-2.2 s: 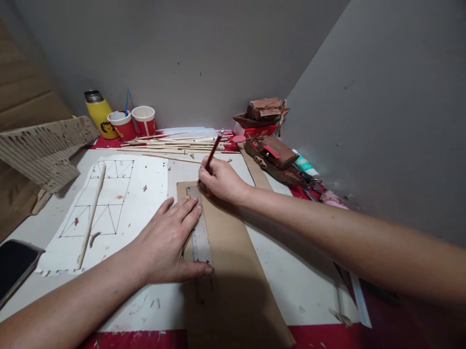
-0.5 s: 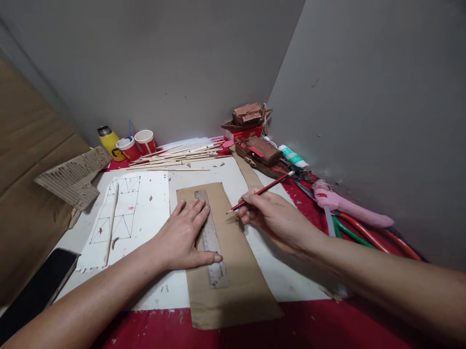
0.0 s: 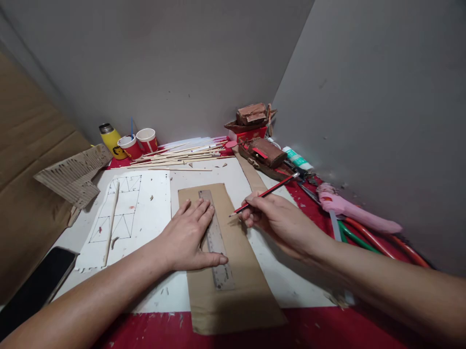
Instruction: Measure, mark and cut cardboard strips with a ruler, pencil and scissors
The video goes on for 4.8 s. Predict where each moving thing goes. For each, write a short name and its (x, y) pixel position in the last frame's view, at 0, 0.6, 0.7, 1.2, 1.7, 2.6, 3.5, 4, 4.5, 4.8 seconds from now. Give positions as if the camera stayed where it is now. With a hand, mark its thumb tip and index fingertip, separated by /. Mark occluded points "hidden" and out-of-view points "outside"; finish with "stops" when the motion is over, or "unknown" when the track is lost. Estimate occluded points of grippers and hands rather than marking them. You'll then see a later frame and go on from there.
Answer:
red pencil: (264, 195) (262, 195) (262, 194) (264, 194) (276, 202) (293, 344) (331, 324) (292, 202) (226, 170) (227, 170)
right hand: (237, 196)/(246, 209) (237, 197)/(246, 208) (236, 197)/(246, 208) (240, 198)/(246, 207) (245, 209)/(251, 217) (237, 311)/(239, 323) (261, 298)/(265, 313) (241, 208)/(251, 213) (207, 181)/(212, 181) (208, 183)/(212, 183)

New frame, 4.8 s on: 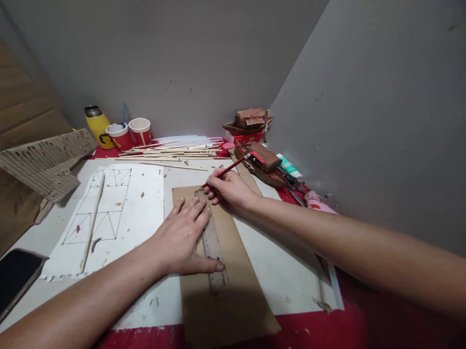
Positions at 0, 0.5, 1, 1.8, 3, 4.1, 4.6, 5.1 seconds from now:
red pencil: (226, 171) (222, 168) (223, 169) (230, 171) (380, 309) (382, 321) (399, 339) hidden
clear plastic ruler: (210, 239) (210, 238) (210, 239) (210, 239) (225, 236) stops
left hand: (223, 271)/(213, 209) (223, 270)/(212, 208) (223, 270)/(212, 210) (223, 269)/(211, 209) (237, 263)/(224, 207) (241, 260)/(228, 206) (238, 260)/(227, 206) (238, 263)/(226, 206)
right hand: (205, 182)/(211, 182) (202, 183)/(207, 182) (207, 185)/(209, 183) (212, 184)/(217, 181) (299, 281)/(298, 282) (298, 290)/(294, 289) (306, 300)/(294, 302) unknown

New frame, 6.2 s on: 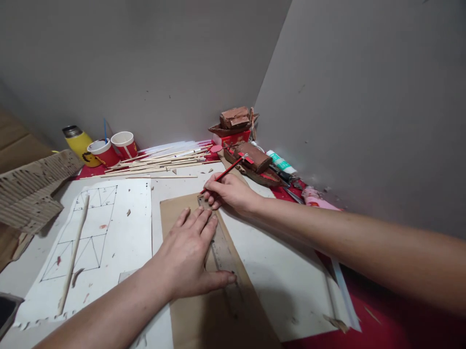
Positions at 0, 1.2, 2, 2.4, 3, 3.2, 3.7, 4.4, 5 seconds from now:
red pencil: (224, 174) (218, 173) (214, 173) (226, 170) (450, 274) outside outside outside (241, 249)
clear plastic ruler: (219, 250) (219, 251) (220, 251) (220, 252) (219, 256) (220, 259) (214, 301) (217, 300) (187, 227)
left hand: (235, 280)/(218, 218) (235, 281)/(218, 218) (235, 281)/(217, 218) (236, 284)/(218, 220) (233, 285)/(225, 230) (235, 288)/(223, 235) (194, 306)/(194, 277) (188, 292)/(183, 282) (168, 191)/(164, 206)
right hand: (204, 186)/(206, 190) (200, 190)/(202, 192) (201, 190)/(203, 189) (207, 181)/(209, 183) (304, 242)/(289, 238) (333, 317)/(300, 300) outside outside/(287, 328) (226, 241)/(216, 237)

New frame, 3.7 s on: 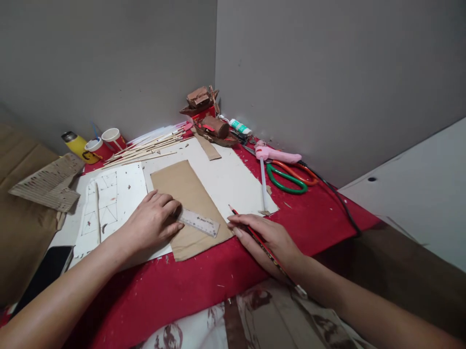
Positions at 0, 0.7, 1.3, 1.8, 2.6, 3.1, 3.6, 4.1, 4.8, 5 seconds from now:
red pencil: (262, 245) (252, 217) (208, 189) (226, 189) (216, 183) stops
clear plastic ruler: (194, 220) (184, 203) (171, 184) (185, 195) (185, 186) stops
left hand: (181, 224)/(180, 211) (171, 208)/(170, 208) (152, 162)/(155, 177) (140, 185)/(146, 181) (180, 211)/(177, 193) (182, 214)/(179, 196) (180, 214)/(176, 195) (181, 215)/(176, 195) (184, 219)/(178, 194) (184, 220)/(178, 194)
right hand: (238, 228)/(228, 222) (224, 207)/(208, 196) (197, 186)/(193, 187) (205, 192)/(200, 183) (200, 183)/(196, 187) (203, 181)/(200, 186) (202, 181)/(200, 182) (202, 181)/(200, 183) (202, 181)/(202, 184) (202, 179)/(199, 182)

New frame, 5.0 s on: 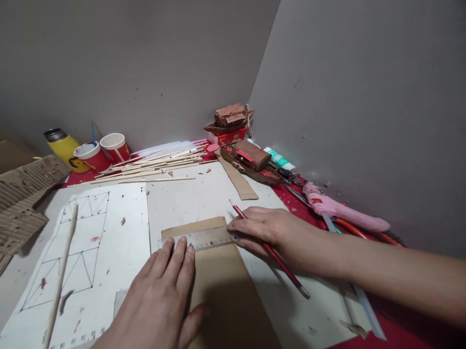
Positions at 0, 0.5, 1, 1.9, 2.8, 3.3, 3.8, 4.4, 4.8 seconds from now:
red pencil: (267, 248) (206, 214) (185, 211) (203, 199) (305, 180) (291, 298) (345, 332) outside hidden
clear plastic ruler: (203, 239) (199, 244) (200, 245) (212, 238) (211, 238) (222, 280) (237, 293) hidden hidden
rectangular brown cardboard sheet: (217, 296) (217, 296) (217, 296) (217, 296) (217, 296) (217, 296) (220, 309) (187, 323) (206, 335)
left hand: (199, 301)/(194, 250) (198, 300)/(193, 250) (197, 300)/(193, 250) (198, 299)/(194, 249) (203, 302)/(194, 250) (195, 319)/(193, 272) (182, 252)/(167, 242) unknown
right hand: (238, 236)/(229, 234) (174, 217)/(180, 236) (160, 220)/(168, 236) (192, 215)/(203, 226) (243, 192)/(243, 208) (262, 289)/(243, 263) (316, 317)/(284, 286) (309, 323)/(255, 259) unknown

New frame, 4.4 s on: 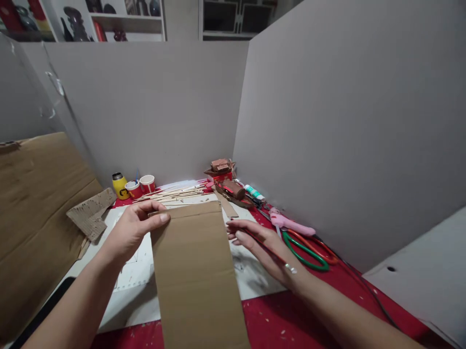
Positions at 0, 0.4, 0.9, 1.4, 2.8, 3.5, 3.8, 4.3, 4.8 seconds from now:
red pencil: (261, 246) (283, 255) (277, 248) (237, 252) (236, 252) (242, 253) stops
clear plastic ruler: hidden hidden hidden (220, 243) (212, 236) (207, 236) stops
rectangular brown cardboard sheet: (196, 276) (206, 281) (206, 281) (186, 263) (210, 292) stops
left hand: (171, 216)/(163, 215) (195, 224)/(193, 218) (199, 229)/(199, 212) (175, 208)/(174, 206) (201, 246)/(202, 230) (206, 265)/(203, 241) stops
right hand: (233, 234)/(224, 226) (232, 235)/(219, 222) (230, 232)/(218, 222) (226, 252)/(222, 243) (231, 239)/(227, 238) (234, 241)/(224, 239) stops

